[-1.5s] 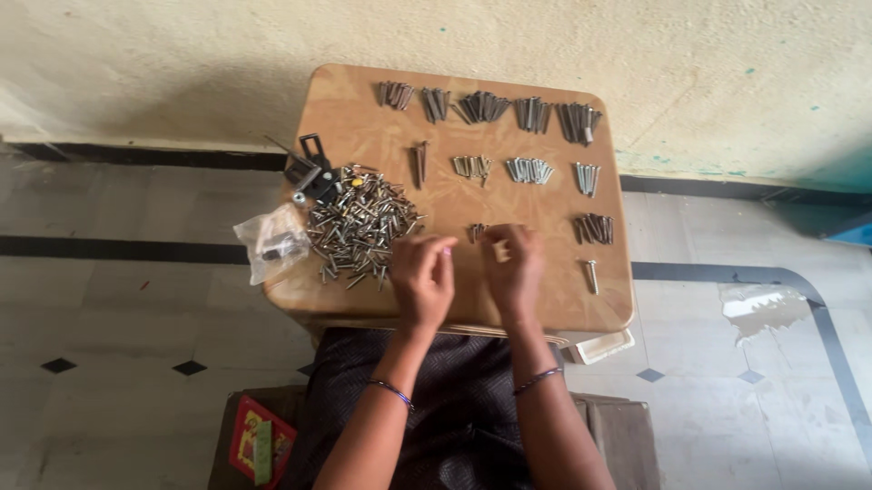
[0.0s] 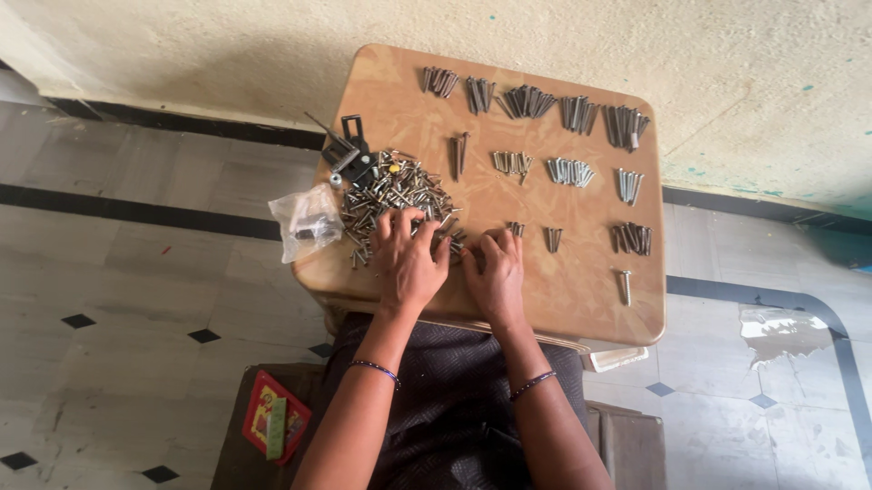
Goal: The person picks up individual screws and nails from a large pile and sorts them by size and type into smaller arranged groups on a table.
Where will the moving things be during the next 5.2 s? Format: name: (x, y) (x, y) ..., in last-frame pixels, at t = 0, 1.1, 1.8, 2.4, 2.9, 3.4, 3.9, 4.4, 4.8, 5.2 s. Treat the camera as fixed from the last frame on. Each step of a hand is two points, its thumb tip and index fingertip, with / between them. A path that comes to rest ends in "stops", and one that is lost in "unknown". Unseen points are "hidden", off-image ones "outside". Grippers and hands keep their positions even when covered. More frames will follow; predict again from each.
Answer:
long silver screw: hidden (473, 250) (478, 183) (473, 143) (467, 148) (467, 153) (462, 151) hidden hidden hidden
left hand: (446, 239)/(437, 227) (442, 237)/(437, 234) (439, 218)/(436, 212) (426, 226)/(426, 218) stops
right hand: (466, 253)/(474, 249) (477, 253)/(480, 248) (481, 196)/(484, 197) (479, 151)/(485, 152) (467, 145)/(465, 117) (467, 135)/(466, 130) (463, 128)/(465, 131) (457, 120)/(459, 118) (447, 129)/(454, 125) (457, 119)/(460, 115)

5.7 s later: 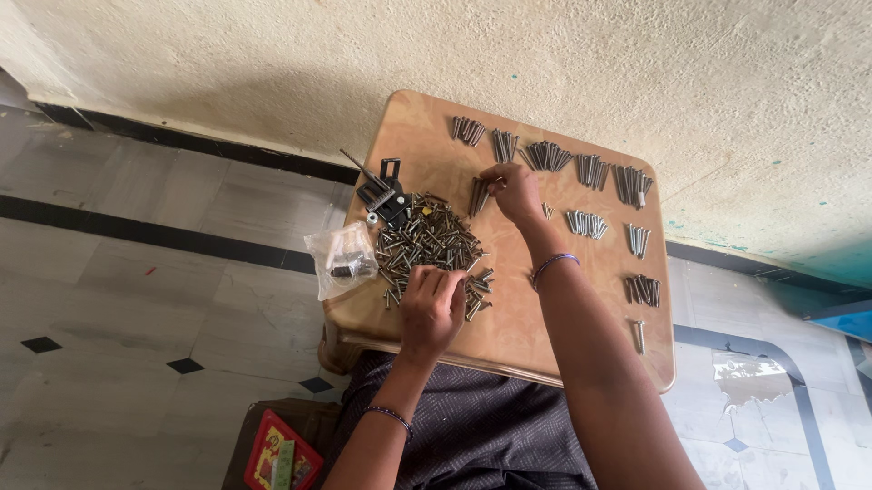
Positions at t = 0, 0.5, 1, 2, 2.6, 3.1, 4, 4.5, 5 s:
rusty brown screw: hidden (475, 178) (452, 188) (666, 313) (656, 308) (656, 301) (656, 301) (656, 301) hidden
left hand: (457, 283)/(462, 274) (455, 281)/(459, 271) (447, 278)/(449, 265) (560, 322)/(566, 312) (549, 323)/(559, 312) (539, 318)/(546, 312) (428, 276)/(431, 270) (427, 274)/(429, 268) (453, 231)/(453, 221)
right hand: (497, 188)/(485, 173) (476, 182)/(471, 174) (462, 191)/(461, 188) (661, 325)/(672, 319) (645, 314)/(660, 309) (549, 297)/(554, 291) (437, 283)/(482, 251) (460, 248)/(480, 228) (487, 250)/(488, 229)

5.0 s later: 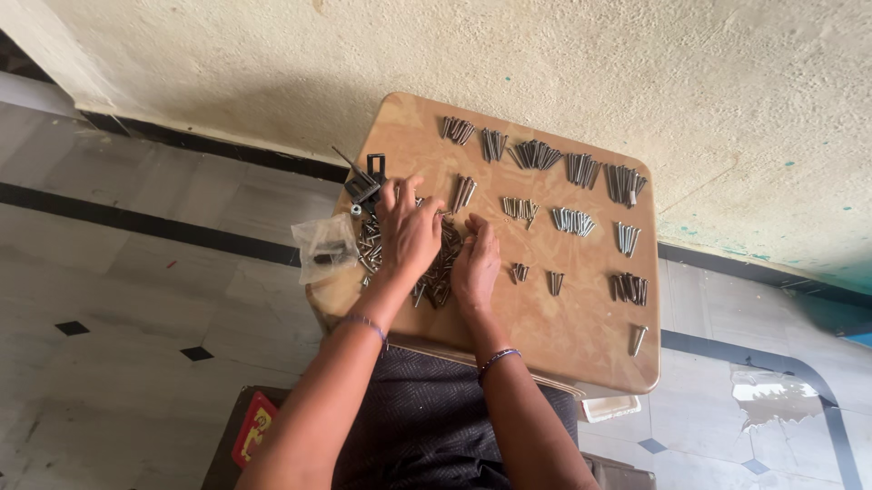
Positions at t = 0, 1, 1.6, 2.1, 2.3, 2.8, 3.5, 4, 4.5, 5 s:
short dark screw: hidden hidden hidden hidden hidden (446, 232) (483, 262) (540, 268) (516, 268) (512, 268)
left hand: (437, 218)/(436, 209) (435, 228)/(448, 227) (442, 216)/(448, 216) (452, 215)/(453, 222) (441, 225)/(449, 224) (436, 239)/(438, 228) (479, 263)/(481, 254) (519, 281)/(519, 249) (507, 266)/(512, 240) (509, 261)/(509, 234)
right hand: (473, 237)/(473, 218) (480, 244)/(489, 214) (483, 241)/(496, 213) (483, 242)/(496, 213) (482, 241)/(495, 214) (458, 240)/(458, 223) (482, 272)/(484, 258) (540, 277)/(544, 273) (523, 272)/(528, 276) (518, 275)/(523, 282)

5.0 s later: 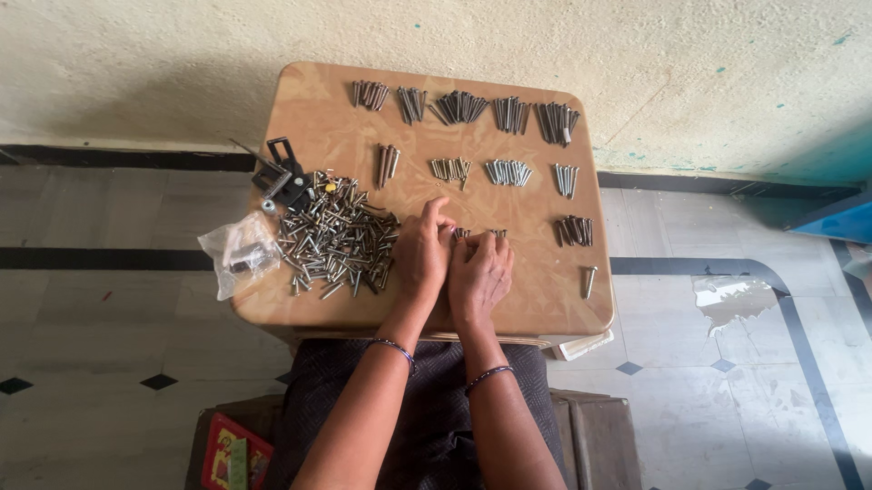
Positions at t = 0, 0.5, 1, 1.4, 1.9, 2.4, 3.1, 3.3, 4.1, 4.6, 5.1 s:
pile of mixed screws: (338, 235) (338, 235) (338, 235) (338, 235) (338, 235) (338, 235) (338, 235) (338, 235) (333, 244) (320, 252) (320, 252)
left hand: (450, 229)/(444, 201) (442, 232)/(433, 200) (440, 249)/(434, 219) (440, 248)/(435, 222) (439, 244)/(436, 223) (442, 230)/(442, 215) (417, 219)/(423, 210) (384, 191)/(384, 185) (343, 196)/(345, 192) (376, 198)/(377, 197) (409, 212)/(412, 215)
right hand: (462, 241)/(469, 247) (464, 236)/(475, 240) (469, 236)/(478, 236) (469, 234)/(480, 230) (468, 227)/(478, 221) (467, 213)/(477, 207) (467, 211)/(477, 204) (461, 215)/(471, 207) (457, 217)/(464, 210) (458, 215)/(465, 211) (446, 221)/(448, 217)

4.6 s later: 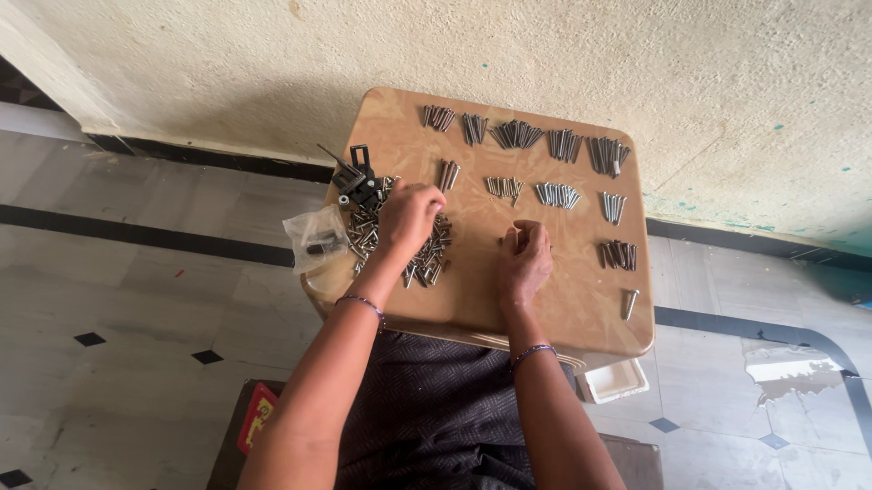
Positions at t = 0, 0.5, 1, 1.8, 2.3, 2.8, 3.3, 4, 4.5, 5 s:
dark medium screw: hidden hidden hidden hidden hidden hidden hidden (447, 251) (553, 254) (640, 262)
left hand: (438, 205)/(439, 204) (465, 223)/(467, 226) (447, 235)/(463, 235) (435, 239)/(436, 237) (442, 220)/(441, 217) (429, 233)/(413, 227) (412, 217)/(412, 214) (426, 231)/(432, 225) (506, 247)/(505, 239) (513, 258)/(517, 254)
right hand: (511, 231)/(518, 227) (500, 233)/(502, 230) (503, 231)/(505, 228) (470, 244)/(463, 232) (470, 242)/(471, 236) (484, 234)/(484, 229) (484, 233)/(483, 230) (458, 250)/(457, 242) (550, 260)/(554, 257) (632, 265)/(641, 258)

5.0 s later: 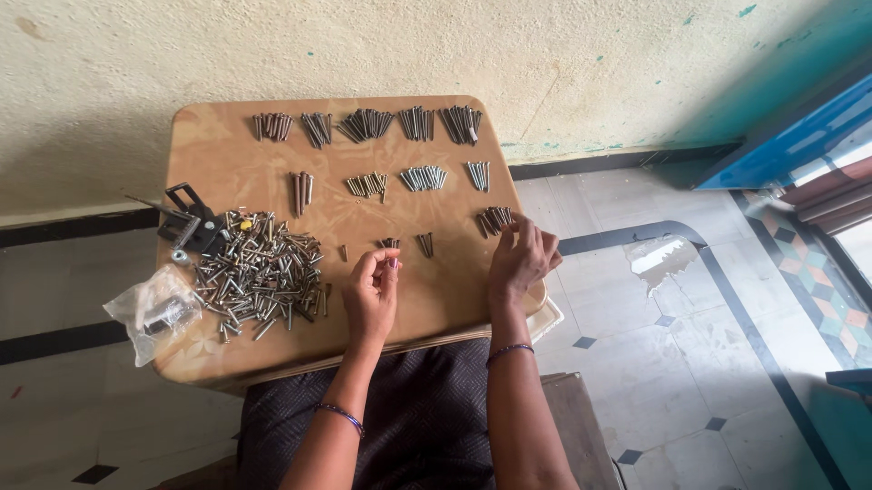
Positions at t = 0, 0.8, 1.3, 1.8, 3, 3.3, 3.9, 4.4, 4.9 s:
small thin screw: hidden hidden hidden hidden (313, 264) (323, 266) (351, 243) stops
left hand: (394, 259)/(397, 253) (392, 263)/(395, 258) (265, 280)/(264, 272) (261, 288)/(257, 280) (302, 265)/(301, 257) (299, 268)/(299, 259) (276, 272)/(277, 257) (314, 281)/(321, 270) (283, 268)/(280, 259)
right hand: (508, 226)/(513, 216) (496, 226)/(503, 221) (370, 265)/(368, 256) (336, 266)/(344, 265) (326, 272)/(321, 261) (327, 273)/(327, 264) (357, 252)/(354, 244) stops

